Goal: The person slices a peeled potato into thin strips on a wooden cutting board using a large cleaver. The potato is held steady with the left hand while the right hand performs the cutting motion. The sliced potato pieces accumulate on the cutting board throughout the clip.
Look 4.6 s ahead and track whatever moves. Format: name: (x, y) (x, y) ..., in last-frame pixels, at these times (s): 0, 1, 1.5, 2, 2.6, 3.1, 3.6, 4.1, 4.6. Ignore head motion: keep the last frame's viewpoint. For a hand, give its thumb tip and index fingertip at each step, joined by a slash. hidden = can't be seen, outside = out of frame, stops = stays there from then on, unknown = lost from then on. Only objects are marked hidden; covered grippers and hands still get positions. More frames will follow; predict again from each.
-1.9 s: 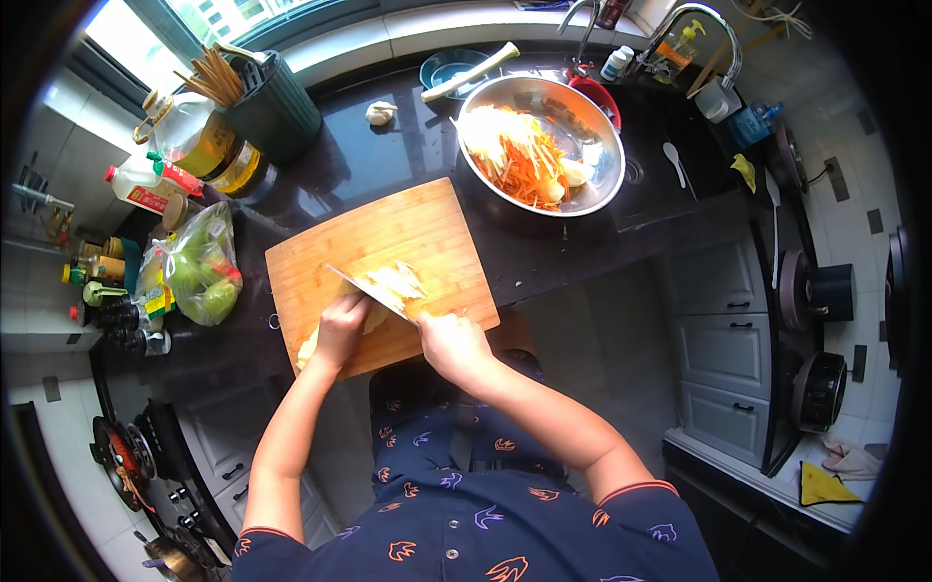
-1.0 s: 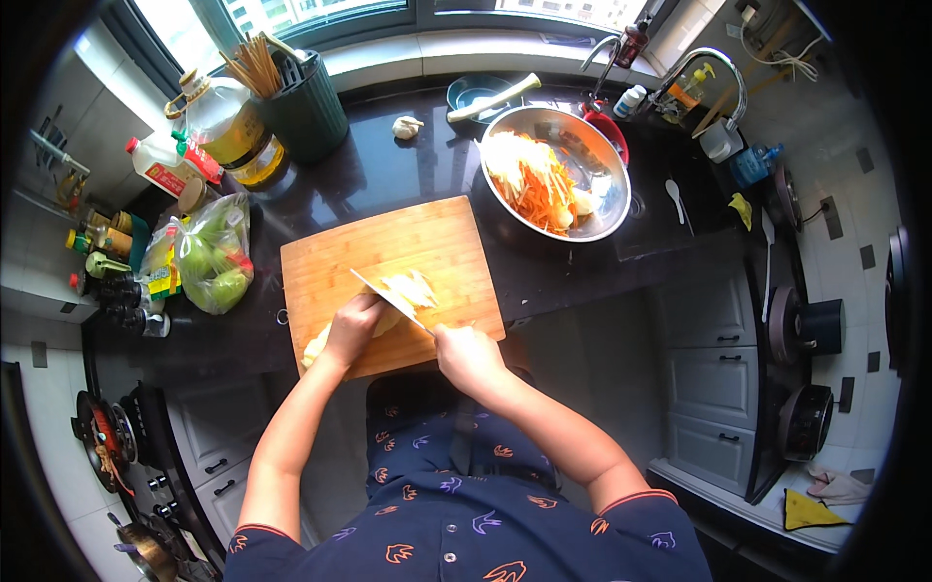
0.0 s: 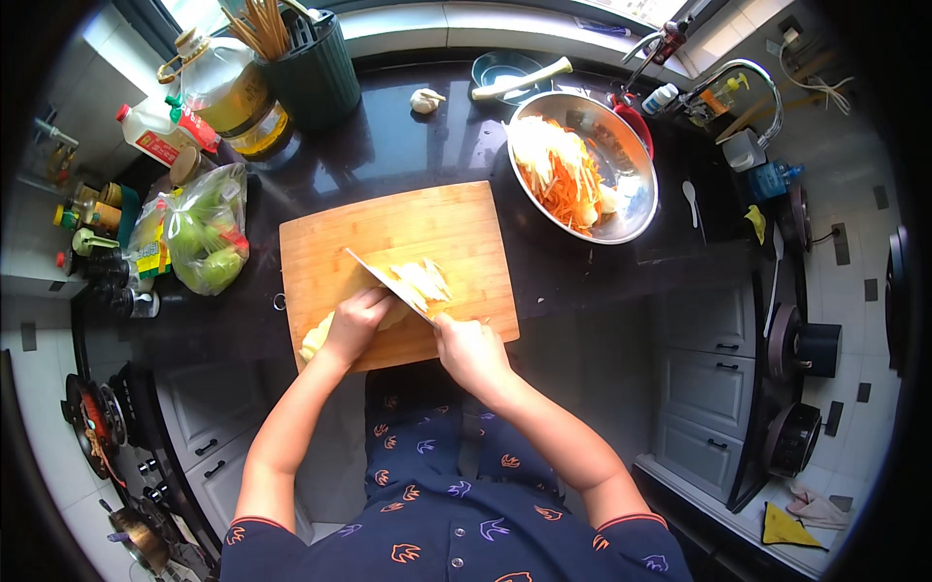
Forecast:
large steel cleaver: (392, 285) (396, 305) (385, 300) (384, 296) (381, 292) (377, 296) stops
right hand: (439, 331)/(443, 329) (452, 350)/(451, 342) (445, 348)/(442, 337) (444, 346)/(440, 335) (439, 342)/(434, 328) (435, 341)/(434, 332) (438, 341)/(435, 330) (433, 340)/(431, 331) (435, 349)/(423, 323)

